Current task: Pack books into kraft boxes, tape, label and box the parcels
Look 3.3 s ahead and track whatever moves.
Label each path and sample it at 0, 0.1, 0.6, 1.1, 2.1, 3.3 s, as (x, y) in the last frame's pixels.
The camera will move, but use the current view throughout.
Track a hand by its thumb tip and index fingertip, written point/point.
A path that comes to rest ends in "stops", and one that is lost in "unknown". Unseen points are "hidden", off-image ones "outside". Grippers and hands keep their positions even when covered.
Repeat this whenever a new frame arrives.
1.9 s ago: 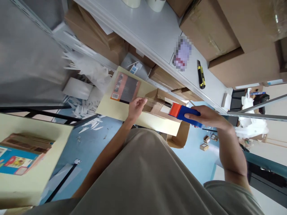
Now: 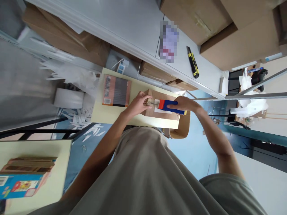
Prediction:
orange and blue tape dispenser: (172, 106) (171, 107) (170, 108) (200, 115) (198, 100) (211, 73)
small kraft box: (161, 105) (162, 106) (163, 107) (159, 107) (177, 108) (165, 107)
left hand: (150, 107)/(152, 99) (150, 107)/(151, 99) (150, 100)/(147, 100) (146, 99)/(144, 100) (184, 98)/(178, 88) unknown
right hand: (164, 108)/(177, 110) (163, 108)/(175, 111) (163, 109)/(170, 109) (196, 115)/(201, 117) (198, 104)/(198, 103) (178, 110)/(173, 109)

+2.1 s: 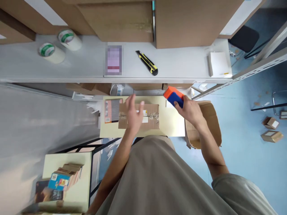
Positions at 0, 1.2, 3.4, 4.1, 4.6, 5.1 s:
orange and blue tape dispenser: (175, 98) (177, 60) stops
small kraft box: (140, 116) (140, 116) (144, 109) (156, 107) stops
pink and grey book: (113, 110) (113, 110) (113, 110) (113, 110) (114, 112) (105, 112)
right hand: (175, 102)/(180, 101) (155, 117)/(159, 116) (160, 118)/(160, 113) (121, 133)/(119, 126) (118, 112)/(119, 114) (105, 117)/(107, 115)

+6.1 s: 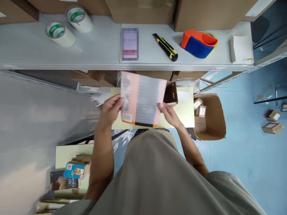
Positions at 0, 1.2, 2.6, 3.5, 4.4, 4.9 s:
small kraft box: (170, 94) (153, 102) (155, 100) (155, 101) (155, 105) (153, 108)
pink and grey book: (142, 100) (159, 102) (155, 100) (155, 100) hidden hidden
left hand: (124, 98)/(126, 99) (155, 103)/(157, 102) (148, 106)/(149, 108) (147, 111)/(137, 96) (142, 107)/(139, 100) (142, 108)/(138, 106)
right hand: (160, 104)/(153, 105) (167, 107)/(169, 99) (166, 89)/(167, 83) (169, 93)/(170, 90) (168, 104)/(169, 101) (167, 107)/(166, 104)

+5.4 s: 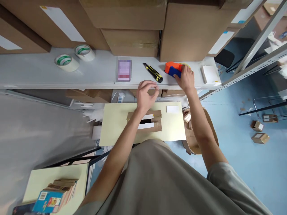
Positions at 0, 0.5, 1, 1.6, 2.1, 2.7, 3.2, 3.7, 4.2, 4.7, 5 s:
orange and blue tape dispenser: (176, 70) (166, 90) (143, 118) (129, 122) (124, 124) (113, 130) (107, 134) (114, 137) (127, 136) (124, 121) (124, 122)
left hand: (155, 88)/(157, 88) (142, 106)/(145, 106) (126, 121)/(129, 121) (109, 122)/(113, 124) (101, 125)/(105, 128) (96, 135)/(101, 128) (88, 138)/(91, 126) (85, 137)/(98, 134) (111, 128)/(117, 130) (129, 122)/(128, 126) (131, 122)/(132, 123)
right hand: (174, 72)/(179, 67) (165, 97)/(168, 94) (140, 124)/(146, 120) (123, 129)/(135, 123) (118, 132)/(130, 126) (112, 138)/(126, 128) (107, 142)/(121, 132) (106, 150)/(119, 133) (119, 140)/(134, 139) (118, 124)/(129, 124) (117, 124)/(130, 124)

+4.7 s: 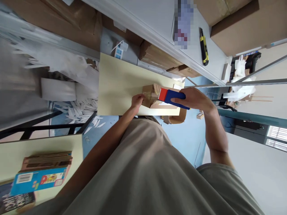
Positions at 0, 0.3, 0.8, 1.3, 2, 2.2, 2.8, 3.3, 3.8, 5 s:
orange and blue tape dispenser: (173, 97) (173, 98) (170, 98) (180, 101) (178, 99) (196, 101) (182, 101) (190, 97) (221, 60) (218, 62)
left hand: (146, 94)/(145, 97) (148, 93)/(147, 95) (156, 103)/(157, 95) (153, 100)/(154, 94) (150, 92)/(148, 93) (149, 92)/(148, 93) (148, 92)/(146, 92) (168, 90)/(168, 85) (219, 76)/(218, 78) (155, 94)/(152, 97)
right hand: (170, 99)/(181, 102) (169, 99)/(179, 102) (166, 100)/(175, 100) (175, 102)/(182, 103) (173, 102)/(174, 99) (191, 102)/(193, 104) (180, 103)/(181, 101) (188, 99)/(187, 99) (213, 65)/(215, 59) (179, 96)/(176, 100)

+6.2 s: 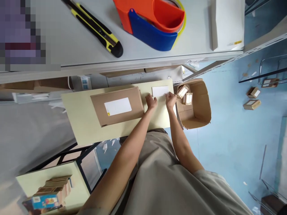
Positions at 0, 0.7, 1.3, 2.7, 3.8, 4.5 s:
white shipping label: (161, 91) (161, 91) (161, 91) (182, 95) (76, 145) outside
right hand: (167, 93)/(168, 93) (167, 94)/(168, 91) (167, 93)/(168, 91) (190, 95)/(185, 100) (102, 120)/(116, 124) (17, 180)/(13, 180)

